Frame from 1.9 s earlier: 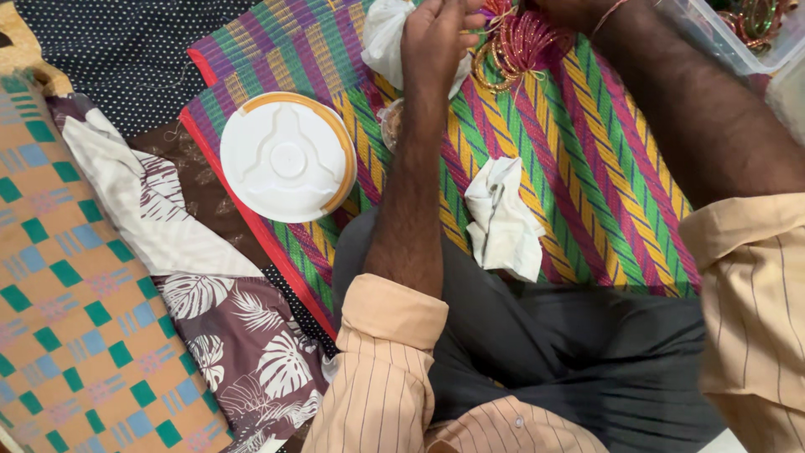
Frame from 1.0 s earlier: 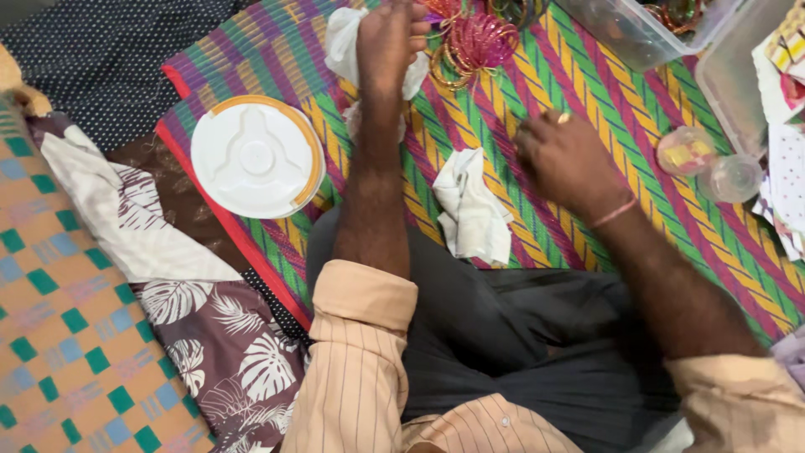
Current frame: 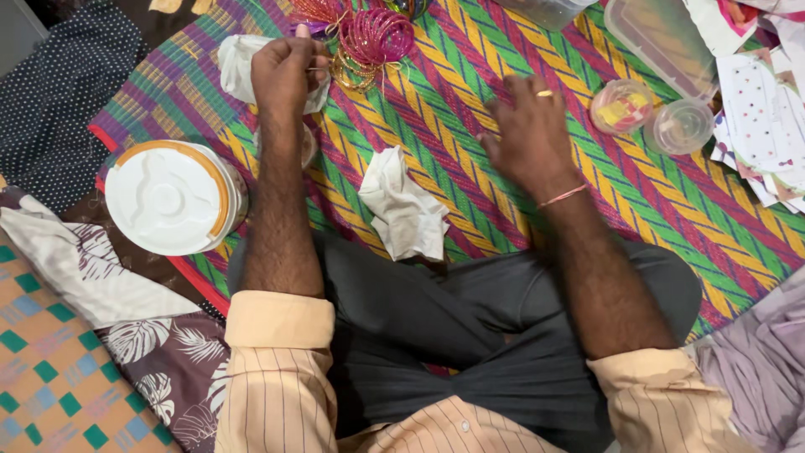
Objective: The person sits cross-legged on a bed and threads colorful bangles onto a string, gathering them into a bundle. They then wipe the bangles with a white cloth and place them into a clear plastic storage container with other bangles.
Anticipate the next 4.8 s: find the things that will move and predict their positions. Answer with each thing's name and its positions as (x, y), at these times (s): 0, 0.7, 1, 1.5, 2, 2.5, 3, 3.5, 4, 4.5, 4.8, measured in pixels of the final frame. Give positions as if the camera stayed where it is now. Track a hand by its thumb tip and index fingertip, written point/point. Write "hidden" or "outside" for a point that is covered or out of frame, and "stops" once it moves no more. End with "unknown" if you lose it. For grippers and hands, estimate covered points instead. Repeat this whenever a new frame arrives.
clear plastic box of bangles: (551, 9) (551, 9) (536, 3) (548, 11) (554, 30) (569, 43) (572, 58) stops
left hand: (305, 39)/(318, 49) (314, 31)/(323, 49) (318, 36)/(326, 53) (317, 31)/(325, 50) (319, 38)/(325, 49) (321, 37)/(327, 53) (327, 51)/(332, 56) (341, 51)/(345, 66) stops
right hand: (482, 141)/(489, 106) (557, 56)/outside (570, 29)/(578, 4) (599, 33)/(602, 26) (619, 73)/(622, 65) (627, 109)/(632, 95) (634, 82)/(640, 75) (604, 82)/(622, 62) (599, 73)/(608, 69) (620, 67)/(620, 69) (643, 49)/(650, 47)

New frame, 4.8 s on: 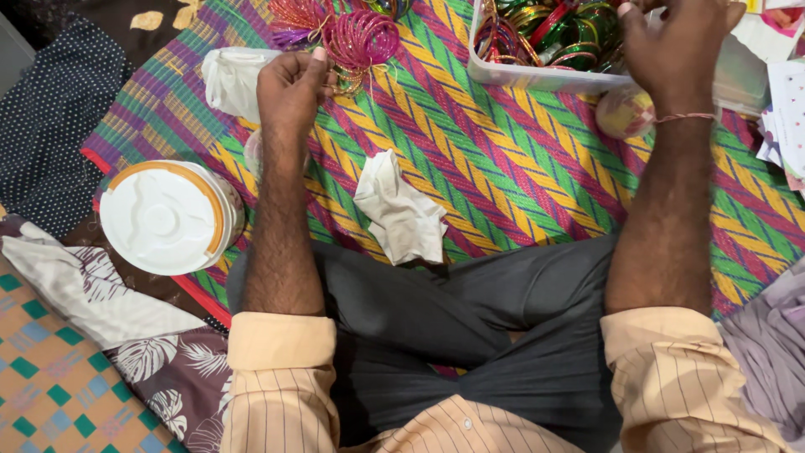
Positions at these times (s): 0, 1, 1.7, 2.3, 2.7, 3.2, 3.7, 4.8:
dark maroon bangle: hidden hidden hidden hidden hidden hidden (499, 30) outside
right hand: (633, 20)/(640, 17) (655, 10)/outside (619, 51)/(620, 34) (616, 33)/(623, 12) (494, 34)/(514, 11) (493, 32)/(515, 0) (498, 48)/(509, 18) outside

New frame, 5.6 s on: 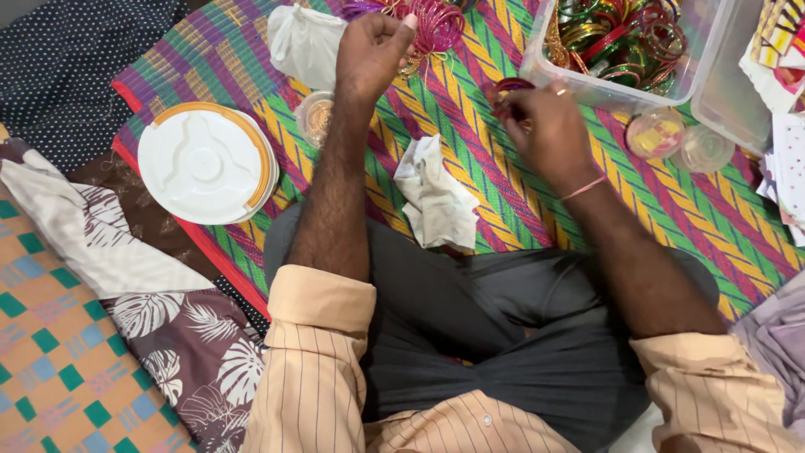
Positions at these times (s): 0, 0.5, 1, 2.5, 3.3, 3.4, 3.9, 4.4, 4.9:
white cloth: (435, 195) (435, 195) (435, 195) (603, 187) (555, 106) (547, 138) (553, 146) (549, 129) (621, 114)
dark maroon bangle: (512, 98) (492, 132) (494, 129) (506, 129) (552, 132) (561, 139) (589, 98) (526, 80) hidden
purple bangle: (511, 103) (489, 138) (489, 136) (508, 133) stops
red and gold bangles: (511, 109) (487, 143) (487, 144) (502, 157) stops
left hand: (414, 19)/(408, 38) (413, 20)/(408, 39) (417, 24)/(410, 41) (498, 132)/(482, 124) (531, 142)/(518, 137) (531, 142)/(528, 138) (524, 96)/(532, 105) (534, 101)/(515, 88) (464, 130)/(450, 101)
right hand: (505, 122)/(505, 106) (490, 162)/(489, 141) (485, 180)/(484, 137) (633, 147)/(626, 148) (571, 125)/(579, 110) (583, 114)/(580, 108) (592, 118)/(588, 90) (575, 126)/(586, 110) (664, 93)/(666, 94)

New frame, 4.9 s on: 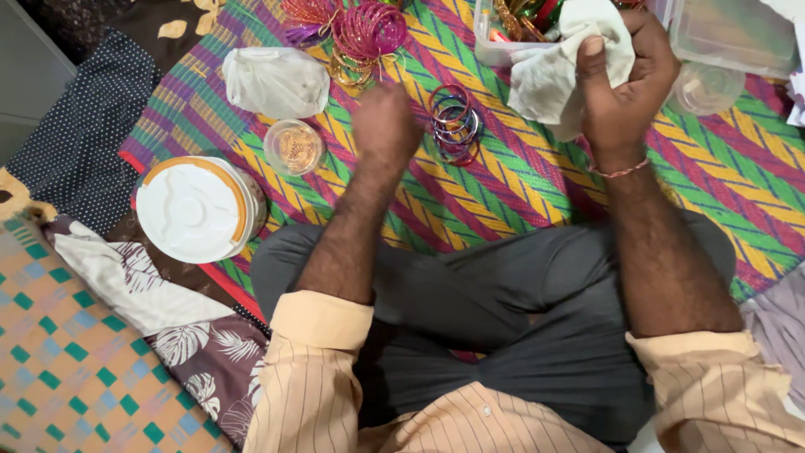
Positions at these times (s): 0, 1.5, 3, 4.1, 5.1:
white cloth: (563, 69) (546, 75) (482, 79) (494, 123) (481, 133)
purple bangle: (457, 123) (465, 127) hidden (463, 84) (447, 116)
left hand: (424, 122)/(402, 98) (463, 153)/(454, 141) (482, 114)/(492, 113) (458, 84)/(471, 80) (454, 83)/(461, 89)
right hand: (589, 41)/(599, 38) (562, 43)/(572, 39) (484, 119)/(479, 96) (473, 122)/(476, 97) (513, 144)/(479, 119)

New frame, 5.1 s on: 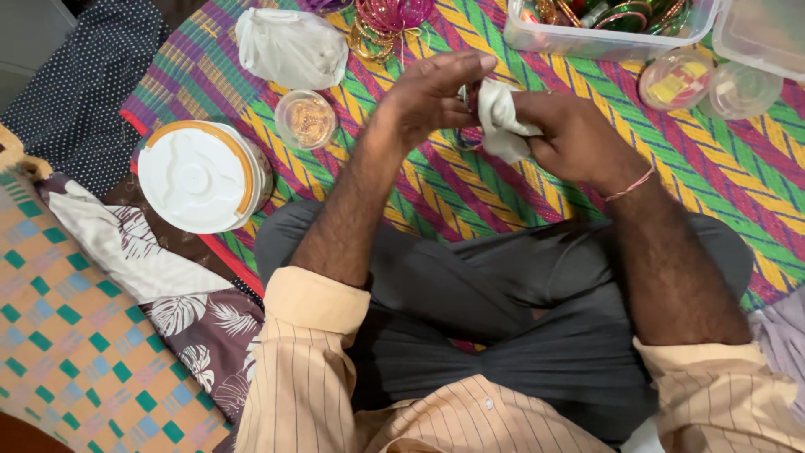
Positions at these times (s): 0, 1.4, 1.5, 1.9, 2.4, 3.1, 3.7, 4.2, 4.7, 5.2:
white cloth: (502, 120) (565, 58) (564, 57) (591, 61) (563, 78) (509, 115) (495, 102) (499, 108) (489, 109) (542, 57)
purple bangle: (470, 98) (389, 115) stops
red and gold bangles: (469, 135) (477, 127) (479, 127) (484, 124) (498, 97) (488, 110) (471, 118) (448, 101) (425, 84) (404, 68)
left hand: (482, 64)/(487, 70) (475, 158)/(466, 130) (467, 150)/(473, 138) (480, 138)/(474, 132) (494, 113)/(495, 103) (475, 89)/(482, 77) (480, 71)/(496, 75) (479, 75)/(498, 65) (464, 60)/(490, 71) (399, 24)/(416, 35)
right hand: (535, 134)/(503, 105) (583, 66)/(582, 46) (586, 65)/(586, 48) (607, 68)/(615, 45) (575, 89)/(575, 63) (508, 119)/(500, 105) (486, 123)/(492, 104) (489, 134)/(492, 101) (502, 142)/(485, 117) (574, 75)/(574, 77)

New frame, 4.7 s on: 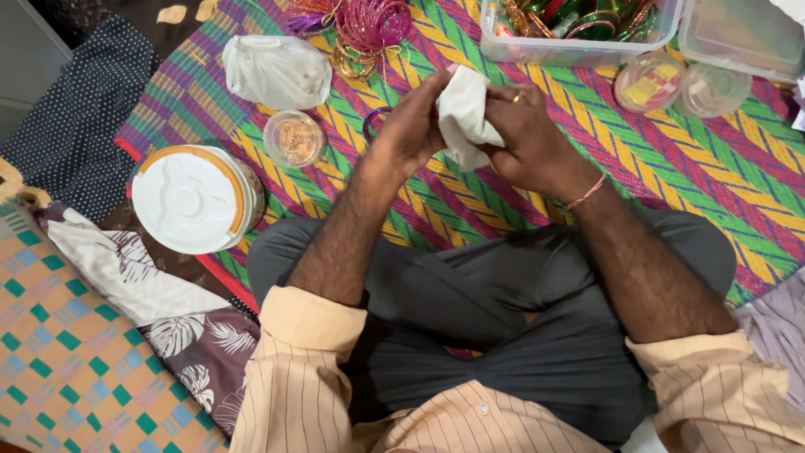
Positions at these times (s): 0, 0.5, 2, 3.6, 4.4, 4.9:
white cloth: (467, 116) (514, 65) (493, 179) (527, 213) (526, 198) (516, 121)
red and gold bangles: (406, 96) (386, 82) hidden (423, 124) stops
left hand: (443, 72)/(470, 81) (380, 42)/(399, 52) (418, 122)/(382, 97) unknown
right hand: (483, 146)/(464, 123) (547, 80)/(546, 82) (495, 178)/(481, 159) (508, 182)/(503, 171) (516, 178)/(502, 161) (518, 117)/(520, 85)

